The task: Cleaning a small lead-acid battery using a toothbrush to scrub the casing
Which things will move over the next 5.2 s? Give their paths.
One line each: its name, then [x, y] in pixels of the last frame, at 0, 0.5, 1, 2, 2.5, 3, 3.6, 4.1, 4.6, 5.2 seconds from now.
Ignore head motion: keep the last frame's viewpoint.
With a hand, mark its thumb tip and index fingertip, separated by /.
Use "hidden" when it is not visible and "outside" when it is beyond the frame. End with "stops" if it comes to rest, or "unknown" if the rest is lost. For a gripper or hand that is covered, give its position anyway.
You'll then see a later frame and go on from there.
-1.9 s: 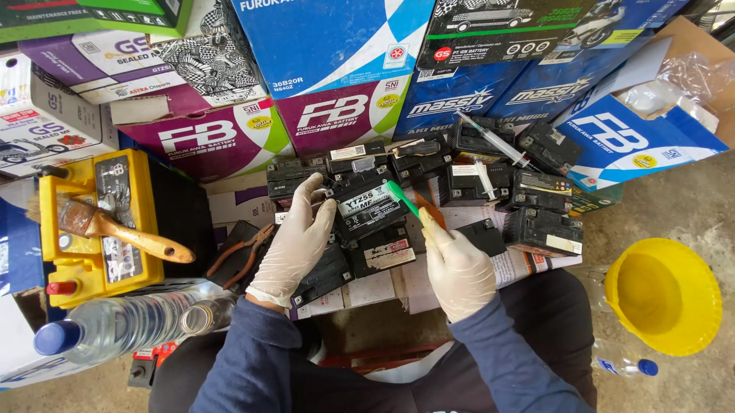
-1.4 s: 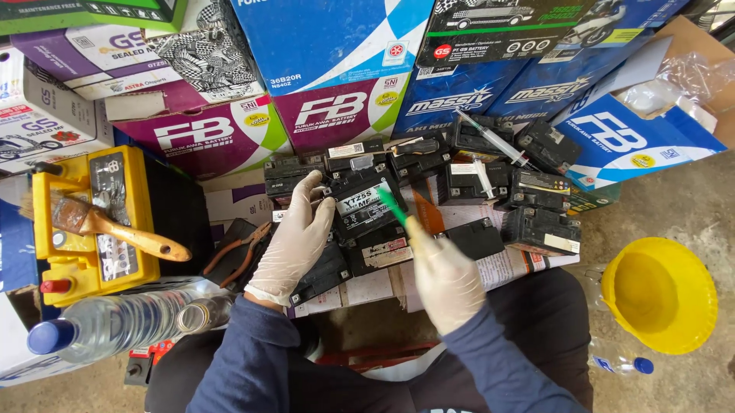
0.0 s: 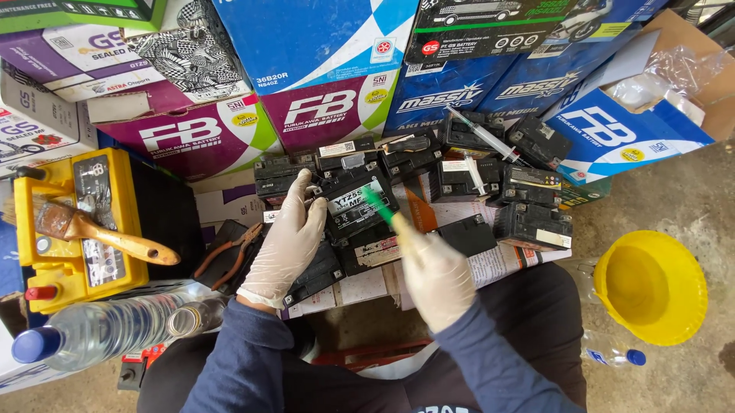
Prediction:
green toothbrush: [393, 220] [366, 232] [380, 226] [403, 211] [399, 213] [405, 209] [412, 187] [419, 207] [411, 187] [422, 188]
right hand: [406, 244]/[397, 217] [379, 255]/[372, 226] [391, 250]/[389, 221] [413, 234]/[409, 211] [411, 238]/[406, 216] [418, 232]/[412, 210] [422, 189]/[411, 182] [430, 204]/[417, 207] [422, 186]/[407, 186] [430, 186]/[419, 187]

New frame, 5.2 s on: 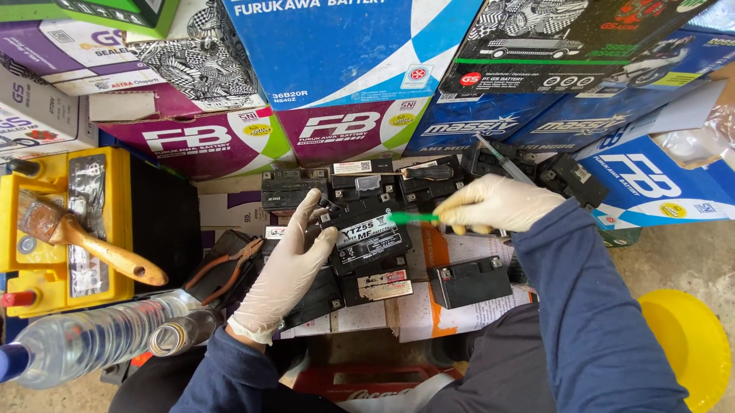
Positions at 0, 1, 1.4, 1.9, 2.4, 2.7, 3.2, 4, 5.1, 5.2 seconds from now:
green toothbrush: [436, 218] [428, 205] [446, 188] [415, 199] [380, 222] [374, 260] [372, 233] [377, 257] [393, 256] [406, 242]
left hand: [333, 230]/[315, 188] [332, 231]/[315, 190] [333, 228]/[315, 189] [332, 229]/[314, 189] [319, 223]/[306, 190] [309, 218]/[305, 189] [307, 220]/[308, 192] [308, 218]/[308, 191] [313, 220]/[311, 194] [313, 221]/[311, 195]
right hand: [445, 217]/[433, 216] [437, 208]/[426, 203] [458, 191]/[448, 184] [427, 200]/[417, 192] [392, 224]/[383, 214] [390, 262]/[377, 258] [386, 239]/[375, 236] [390, 253]/[381, 257] [402, 259]/[393, 253] [413, 235]/[406, 237]

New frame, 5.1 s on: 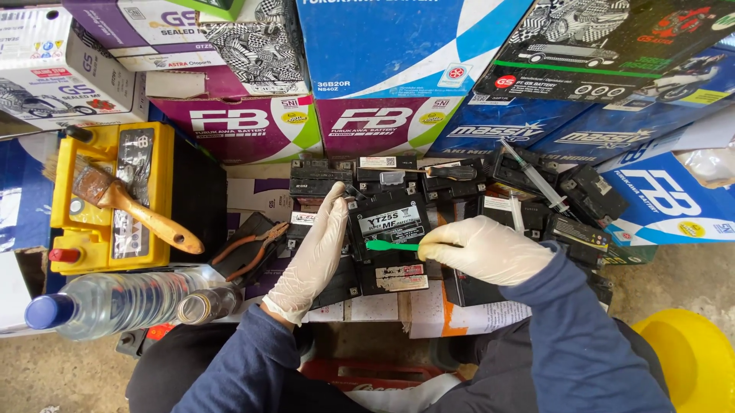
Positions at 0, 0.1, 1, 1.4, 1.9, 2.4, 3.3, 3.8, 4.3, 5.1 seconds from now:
green toothbrush: [416, 248] [428, 236] [413, 270] [421, 258] [421, 254] [401, 259] [440, 240] [409, 260] [403, 263] [442, 241]
left hand: [343, 206]/[340, 183] [343, 207]/[340, 184] [352, 211]/[335, 184] [325, 212]/[329, 187] [319, 210]/[331, 193] [340, 208]/[340, 188] [356, 213]/[344, 190] [358, 213]/[343, 190] [358, 214]/[343, 189] [374, 221]/[341, 182]
right hand: [424, 251]/[415, 246] [437, 229]/[427, 232] [415, 286]/[412, 282] [424, 272]/[413, 275] [422, 268]/[419, 262] [403, 273]/[399, 271] [443, 254]/[438, 256] [411, 275]/[405, 275] [407, 278]/[403, 276] [432, 259]/[438, 239]

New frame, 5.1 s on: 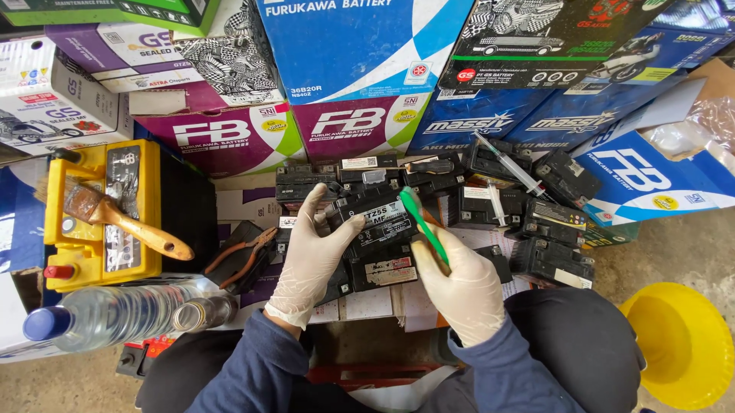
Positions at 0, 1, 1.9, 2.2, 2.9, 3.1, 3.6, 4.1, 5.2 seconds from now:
small black YTZ5S battery: [374, 219] [385, 204] [390, 210] stops
green toothbrush: [427, 232] [426, 210] [431, 210] [432, 203] [429, 198] [440, 234] [416, 198] [415, 233] [408, 214]
left hand: [360, 217]/[326, 185] [407, 244]/[365, 160] [398, 252]/[372, 157] [401, 252]/[377, 159] [400, 252]/[375, 159] [398, 252]/[373, 160] [399, 254]/[373, 162] [397, 255]/[366, 158] [398, 252]/[369, 157]
right hand: [419, 250]/[424, 231] [403, 236]/[410, 201] [445, 211]/[431, 219] [443, 195]/[434, 206] [442, 196]/[433, 206] [454, 228]/[443, 235] [427, 194]/[418, 201] [433, 224]/[422, 230] [428, 212]/[414, 222]

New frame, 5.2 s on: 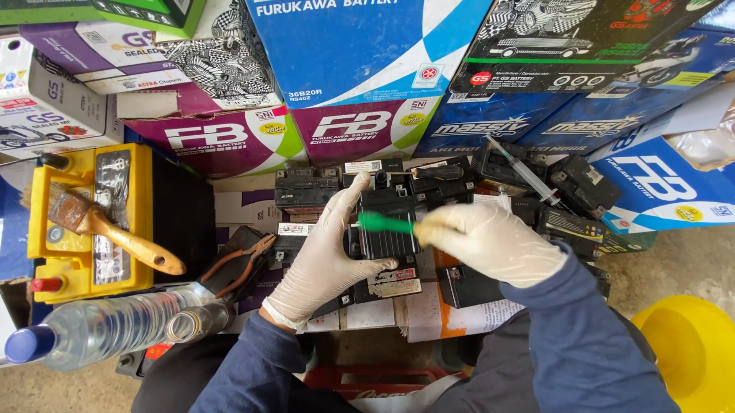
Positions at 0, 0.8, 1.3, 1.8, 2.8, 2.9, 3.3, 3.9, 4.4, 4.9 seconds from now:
green toothbrush: [410, 227] [403, 216] [411, 238] [437, 200] [421, 193] [422, 193] [422, 197] [409, 228] [422, 214] [409, 221]
left hand: [397, 270]/[368, 167] [399, 272]/[369, 169] [398, 271]/[371, 169] [394, 271]/[373, 178] [396, 253]/[392, 168] [397, 250]/[395, 166] [406, 267]/[382, 167] [388, 270]/[336, 182] stops
right hand: [431, 226]/[416, 235] [421, 217]/[416, 228] [431, 236]/[421, 250] [451, 197]/[440, 203] [414, 213]/[419, 196] [417, 214]/[424, 195] [419, 211]/[425, 199] [422, 261]/[417, 224] [430, 245]/[427, 212] [425, 251]/[413, 216]

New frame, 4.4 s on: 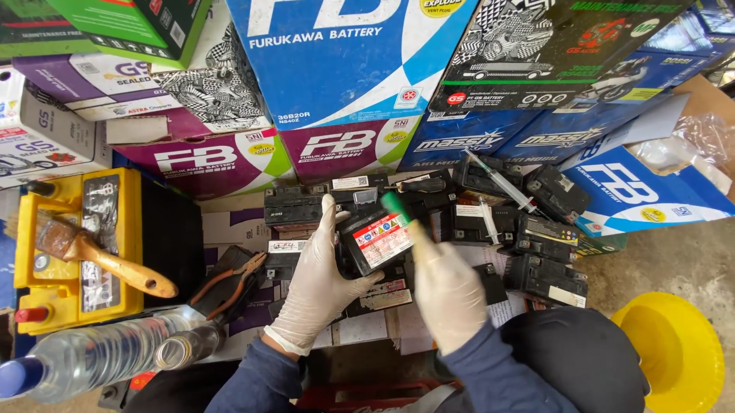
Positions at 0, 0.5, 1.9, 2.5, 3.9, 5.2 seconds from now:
green toothbrush: [410, 224] [398, 232] [385, 238] [372, 246] [384, 257] [390, 260]
right hand: [419, 253]/[415, 222] [415, 259]/[402, 227] [398, 264]/[391, 235] [390, 275]/[378, 243] [412, 274]/[392, 264] [413, 275]/[396, 264]

